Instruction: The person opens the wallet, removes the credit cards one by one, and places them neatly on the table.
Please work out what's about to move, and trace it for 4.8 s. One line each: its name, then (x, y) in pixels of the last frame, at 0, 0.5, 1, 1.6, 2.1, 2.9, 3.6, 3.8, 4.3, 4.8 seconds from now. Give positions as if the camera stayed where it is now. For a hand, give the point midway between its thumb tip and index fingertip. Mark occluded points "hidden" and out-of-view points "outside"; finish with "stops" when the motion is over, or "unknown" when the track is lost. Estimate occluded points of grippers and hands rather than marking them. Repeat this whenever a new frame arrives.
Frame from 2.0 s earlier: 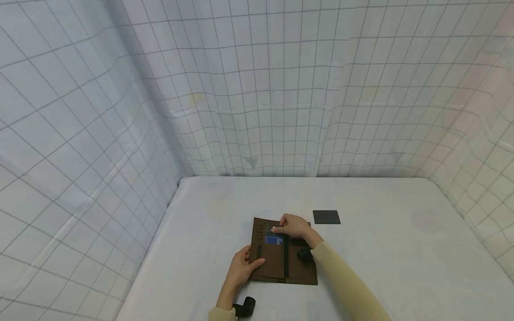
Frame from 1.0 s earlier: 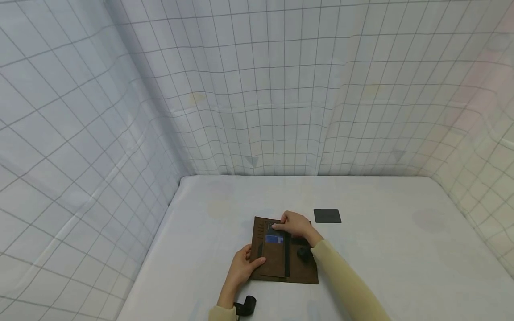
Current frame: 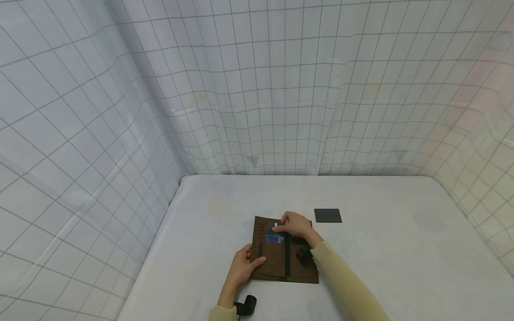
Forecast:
right hand: (269, 227) (270, 225) (270, 223) (269, 224) (269, 222) (271, 219) (272, 219) (271, 219) (272, 217) (274, 215)

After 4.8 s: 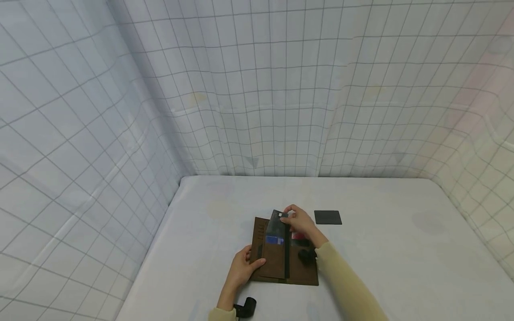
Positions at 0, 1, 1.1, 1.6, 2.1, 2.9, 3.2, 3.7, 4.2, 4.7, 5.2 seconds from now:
black card with a chip: (277, 224) (280, 222) (280, 222) (281, 222) (284, 222) (285, 221) (285, 221) (286, 221) (286, 222) (289, 221) (297, 218)
right hand: (274, 217) (283, 219) (283, 219) (285, 220) (287, 221) (288, 221) (289, 222) (289, 223) (291, 223) (293, 221) (301, 218)

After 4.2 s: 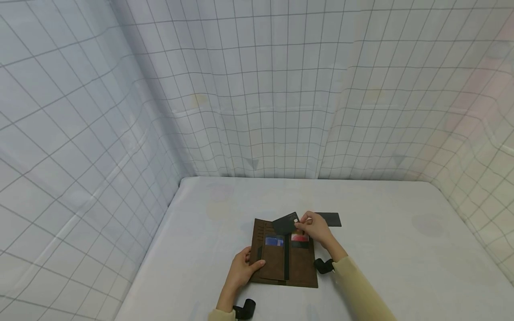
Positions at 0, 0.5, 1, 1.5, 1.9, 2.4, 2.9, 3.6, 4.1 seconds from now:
black card with a chip: (286, 223) (289, 222) (297, 219) (316, 211) (337, 208) (352, 212) (357, 217) stops
right hand: (290, 224) (292, 222) (301, 219) (320, 211) (341, 210) (357, 214) (362, 219) (362, 224) (362, 224)

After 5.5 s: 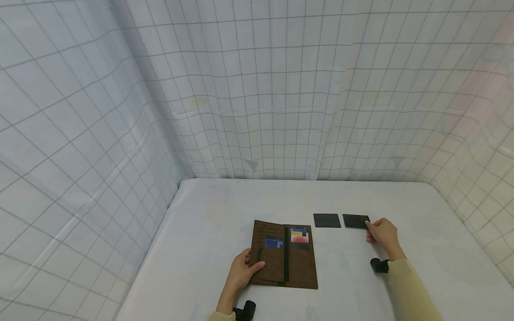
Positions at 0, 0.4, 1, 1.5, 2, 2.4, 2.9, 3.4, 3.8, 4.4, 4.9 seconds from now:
right hand: (362, 226) (362, 227) (361, 227) (362, 227) (362, 227) (360, 226) (327, 213) (281, 225) (273, 237) stops

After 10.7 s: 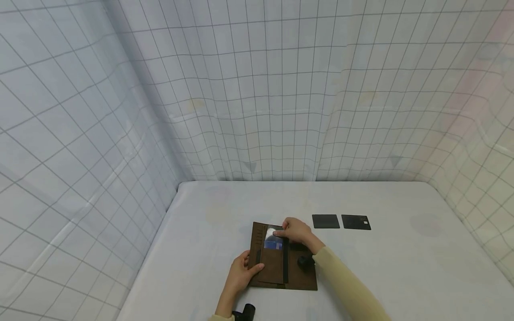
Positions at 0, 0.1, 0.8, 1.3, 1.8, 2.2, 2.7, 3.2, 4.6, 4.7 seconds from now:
right hand: (270, 232) (270, 232) (270, 230) (271, 231) (271, 230) (273, 227) (274, 227) (275, 227) (280, 222) (281, 222)

